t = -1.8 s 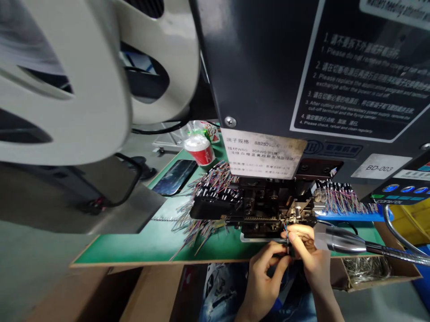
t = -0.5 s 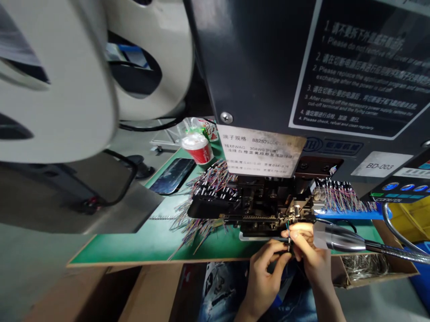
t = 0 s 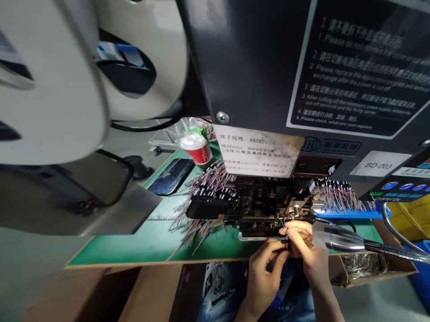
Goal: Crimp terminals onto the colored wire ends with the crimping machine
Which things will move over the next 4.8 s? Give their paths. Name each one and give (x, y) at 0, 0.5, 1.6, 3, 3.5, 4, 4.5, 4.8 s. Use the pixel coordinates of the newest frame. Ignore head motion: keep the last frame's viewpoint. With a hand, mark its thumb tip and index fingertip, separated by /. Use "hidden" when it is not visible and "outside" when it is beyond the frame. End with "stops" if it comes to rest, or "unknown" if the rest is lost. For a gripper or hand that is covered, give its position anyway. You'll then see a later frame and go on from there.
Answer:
black cable with colored wire ends: (288, 241) (285, 251) (286, 242) (285, 243) (283, 251) (285, 244) (284, 244) (280, 258)
left hand: (283, 250)/(291, 251) (285, 266)/(286, 268) (281, 250)/(288, 251) (282, 250)/(288, 253) (281, 260)/(283, 268) (281, 250)/(287, 255) (280, 251)/(286, 255) (278, 266)/(277, 276)
right hand: (288, 228)/(283, 227) (286, 241)/(283, 246) (288, 230)/(281, 227) (287, 229)/(283, 226) (288, 238)/(282, 239) (289, 229)/(283, 227) (288, 229)/(283, 226) (283, 244)/(281, 248)

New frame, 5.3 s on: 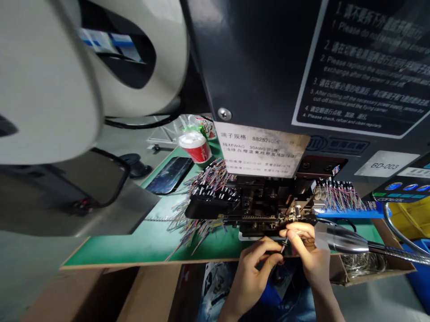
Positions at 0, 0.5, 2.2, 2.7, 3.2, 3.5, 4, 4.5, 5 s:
black cable with colored wire ends: hidden hidden hidden hidden hidden hidden (199, 250) (245, 278) (295, 265)
right hand: (288, 230)/(285, 228) (288, 229)/(285, 227) (367, 186)/(371, 189) (380, 219)/(376, 215) (267, 309)/(267, 310) (253, 319)/outside (252, 299)/(250, 302) (244, 283)/(230, 277) (283, 279)/(289, 266)

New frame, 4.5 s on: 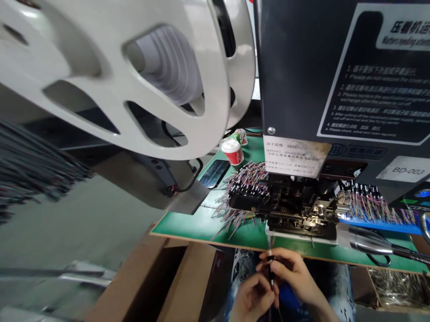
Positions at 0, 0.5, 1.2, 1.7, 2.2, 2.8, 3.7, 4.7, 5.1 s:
black cable with colored wire ends: (271, 262) (316, 261) (312, 260) (310, 268) (307, 268) (302, 252) (307, 265) (313, 256) (309, 256)
left hand: (276, 293)/(273, 302) (302, 261)/(301, 241) (306, 250)/(305, 260) (300, 254)/(306, 255) (306, 257)/(304, 264) (301, 238)/(297, 246) (304, 258)/(304, 268) (312, 265)/(313, 257) (312, 264)/(311, 261)
right hand: (271, 265)/(259, 260) (305, 270)/(311, 262) (312, 265)/(305, 253) (311, 278)/(302, 273) (311, 268)/(307, 265) (300, 257)/(298, 257) (310, 265)/(300, 267) (315, 254)/(309, 253) (326, 256)/(319, 234)

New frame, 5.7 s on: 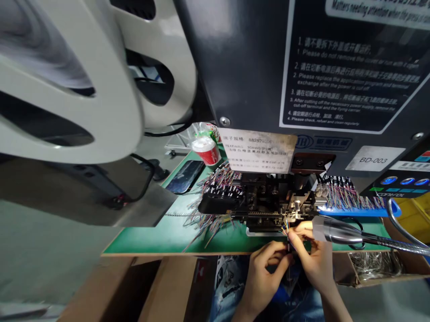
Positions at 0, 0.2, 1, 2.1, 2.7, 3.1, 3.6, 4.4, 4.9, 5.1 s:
left hand: (291, 254)/(293, 253) (290, 254)/(294, 251) (292, 250)/(295, 248) (293, 249)/(294, 250) (291, 249)/(293, 249) (290, 261)/(289, 262) (290, 249)/(293, 250) (287, 261)/(288, 262) (290, 247)/(296, 248) (290, 246)/(296, 246)
right hand: (290, 231)/(286, 236) (291, 231)/(287, 234) (292, 225)/(287, 222) (293, 226)/(286, 227) (291, 225)/(285, 224) (290, 232)/(286, 234) (292, 224)/(287, 222) (291, 235)/(289, 237) (293, 226)/(289, 224) (293, 225)/(288, 223)

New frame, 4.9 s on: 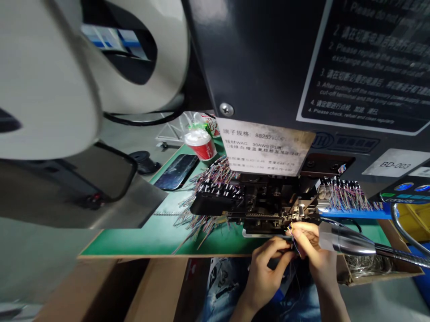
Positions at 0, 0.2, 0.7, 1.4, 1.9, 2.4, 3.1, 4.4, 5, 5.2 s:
left hand: (290, 251)/(296, 252) (290, 250)/(296, 251) (289, 251)/(294, 251) (287, 253)/(293, 256) (286, 250)/(294, 252) (286, 251)/(293, 254) (285, 254)/(288, 256) (283, 254)/(287, 255) (286, 251)/(292, 256) (283, 247)/(294, 251)

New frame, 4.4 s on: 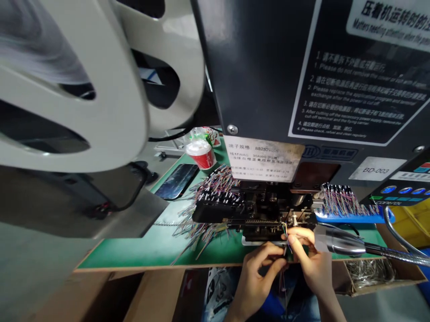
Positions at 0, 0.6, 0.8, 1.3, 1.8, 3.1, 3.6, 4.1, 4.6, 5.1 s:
black cable with colored wire ends: (286, 250) (289, 250) (290, 249) (290, 247) (286, 257) (285, 250) (287, 250) (287, 250) (284, 260) (284, 249)
left hand: (282, 260)/(287, 261) (285, 257)/(292, 261) (282, 253)/(293, 257) (283, 253)/(292, 255) (281, 267)/(283, 273) (281, 258)/(284, 262) (283, 259)/(288, 262) (283, 257)/(288, 258) (281, 270)/(282, 275) (279, 257)/(284, 260)
right hand: (290, 236)/(285, 234) (291, 237)/(290, 237) (291, 235)/(286, 235) (292, 230)/(286, 230) (288, 245)/(286, 250) (289, 235)/(286, 234) (292, 235)/(287, 233) (292, 231)/(286, 229) (288, 245)/(285, 248) (289, 233)/(285, 232)

